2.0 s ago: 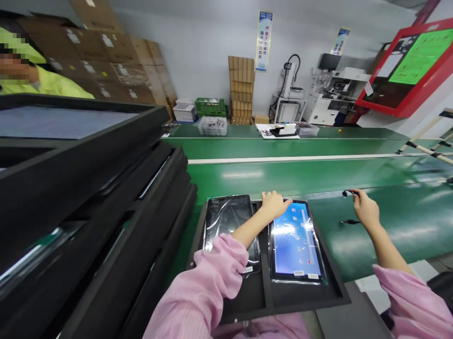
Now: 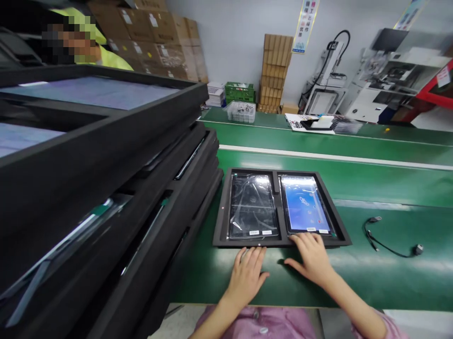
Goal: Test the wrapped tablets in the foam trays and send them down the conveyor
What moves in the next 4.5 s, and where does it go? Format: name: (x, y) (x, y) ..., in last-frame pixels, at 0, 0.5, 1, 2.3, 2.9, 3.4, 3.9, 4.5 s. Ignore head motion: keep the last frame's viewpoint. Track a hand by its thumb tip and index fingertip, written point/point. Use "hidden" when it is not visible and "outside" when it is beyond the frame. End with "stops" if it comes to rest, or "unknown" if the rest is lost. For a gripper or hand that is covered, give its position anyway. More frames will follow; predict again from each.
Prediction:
black foam tray: (280, 207) (280, 193) (268, 176) (380, 179) stops
black foam tray: hidden (273, 233) (273, 259) (274, 252) stops
plastic-wrapped tablet with marker writing: hidden (243, 251) (243, 251) (243, 251) (244, 251) (243, 249) (243, 229) (247, 226)
plastic-wrapped tablet with one label: hidden (305, 256) (305, 256) (305, 256) (304, 257) (302, 243) (301, 240) (294, 243)
left hand: (267, 264)/(265, 247) (275, 245)/(277, 233) (277, 302)/(279, 299) (267, 214)/(262, 207) (245, 206)/(244, 208) (244, 199)/(243, 208) (247, 185)/(247, 191) (281, 245)/(279, 233)
right hand: (288, 247)/(290, 236) (304, 211)/(299, 198) (279, 189)/(275, 182) (311, 223)/(317, 223) (311, 211)/(310, 215) (308, 200)/(311, 204) (320, 224)/(316, 219) (359, 234)/(364, 238)

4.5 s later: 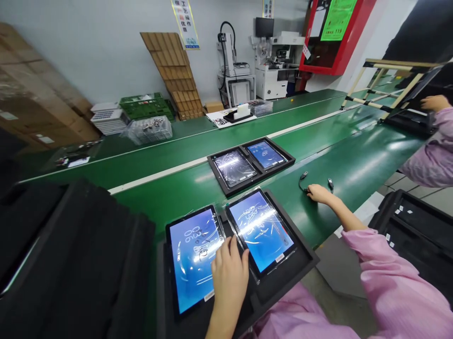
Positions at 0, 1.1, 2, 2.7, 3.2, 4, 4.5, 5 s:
short black adapter cable: (301, 181) (234, 189) (238, 185) stops
black USB cable: (324, 189) (239, 189) (246, 174) (210, 197) (209, 200) (203, 204) stops
left hand: (242, 249)/(238, 238) (261, 273)/(274, 244) (268, 268)/(262, 239) (234, 281)/(227, 255) (205, 298)/(165, 281) (199, 284)/(170, 270) (166, 283)/(164, 264) (169, 281)/(166, 262)
right hand: (302, 193)/(306, 193) (228, 200)/(233, 194) (231, 171)/(236, 177) (168, 214)/(175, 212) (174, 216)/(179, 214) (233, 218)/(229, 217) (271, 216)/(268, 223) (274, 219)/(267, 225)

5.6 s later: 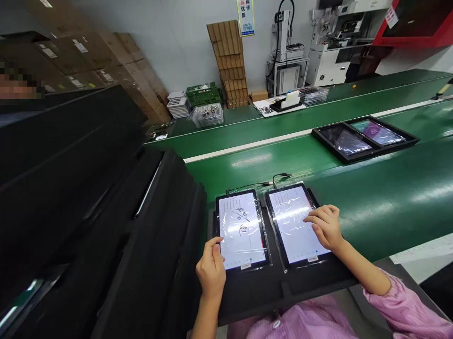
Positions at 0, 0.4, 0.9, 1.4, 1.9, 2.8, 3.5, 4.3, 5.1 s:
left hand: (213, 245)/(218, 240) (215, 242)/(215, 232) (221, 240)/(217, 228) (230, 235)/(223, 222) (233, 232)/(224, 220) (227, 234)/(214, 223) (226, 235)/(220, 223) (225, 235)/(218, 222) (254, 205)/(246, 193)
right hand: (314, 221)/(305, 222) (304, 231)/(293, 220) (288, 245)/(279, 224) (302, 222)/(295, 209) (291, 226)/(285, 211) (304, 219)/(300, 204) (305, 219)/(301, 204) (315, 204)/(311, 194) (306, 196)/(303, 184)

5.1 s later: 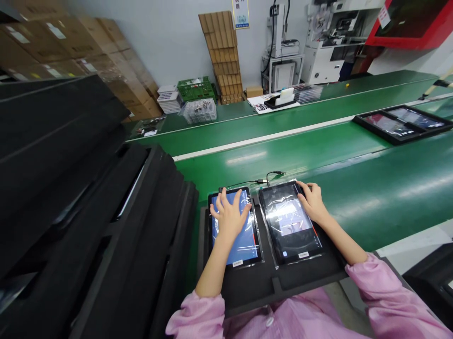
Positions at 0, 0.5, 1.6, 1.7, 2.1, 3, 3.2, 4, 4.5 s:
left hand: (246, 203)/(238, 192) (237, 202)/(229, 190) (212, 226)/(211, 214) (217, 227)/(216, 215) (249, 242)/(251, 223) (214, 232)/(213, 217) (211, 232)/(211, 217) (210, 231)/(214, 220) (209, 231)/(214, 220)
right hand: (298, 194)/(295, 182) (300, 194)/(298, 181) (299, 194)/(293, 184) (298, 194)/(293, 184) (298, 194)/(292, 184) (299, 201)/(290, 193) (298, 217)/(288, 212) (296, 224)/(285, 215) (299, 217)/(294, 218)

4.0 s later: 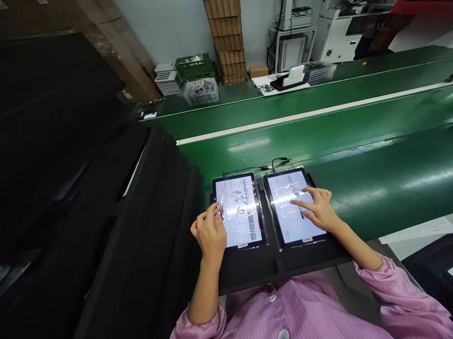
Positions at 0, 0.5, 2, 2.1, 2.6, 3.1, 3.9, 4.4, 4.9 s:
left hand: (215, 214)/(219, 204) (215, 214)/(219, 204) (214, 210)/(210, 201) (215, 207)/(211, 200) (220, 202)/(217, 194) (252, 216)/(251, 200) (234, 206)/(218, 192) (226, 205)/(210, 197) (222, 205)/(211, 200)
right hand: (301, 210)/(290, 202) (305, 204)/(299, 205) (318, 185)/(312, 197) (321, 184)/(310, 193) (317, 188)/(306, 182) (307, 201)/(302, 203) (287, 222)/(280, 209) (312, 197)/(312, 193) (315, 190)/(309, 197)

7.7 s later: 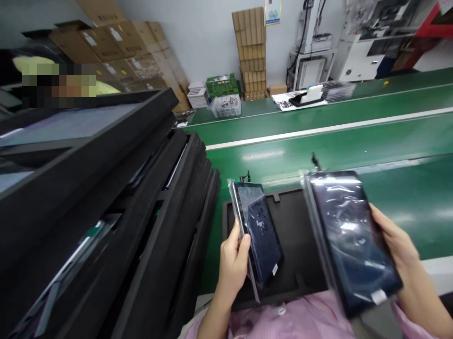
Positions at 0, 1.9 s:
plastic-wrapped tablet with marker writing: (258, 234) (393, 180)
plastic-wrapped tablet with one label: (352, 240) (313, 222)
left hand: (246, 233)/(244, 215) (296, 280)/(302, 235)
right hand: (363, 209)/(350, 203) (393, 216)/(387, 238)

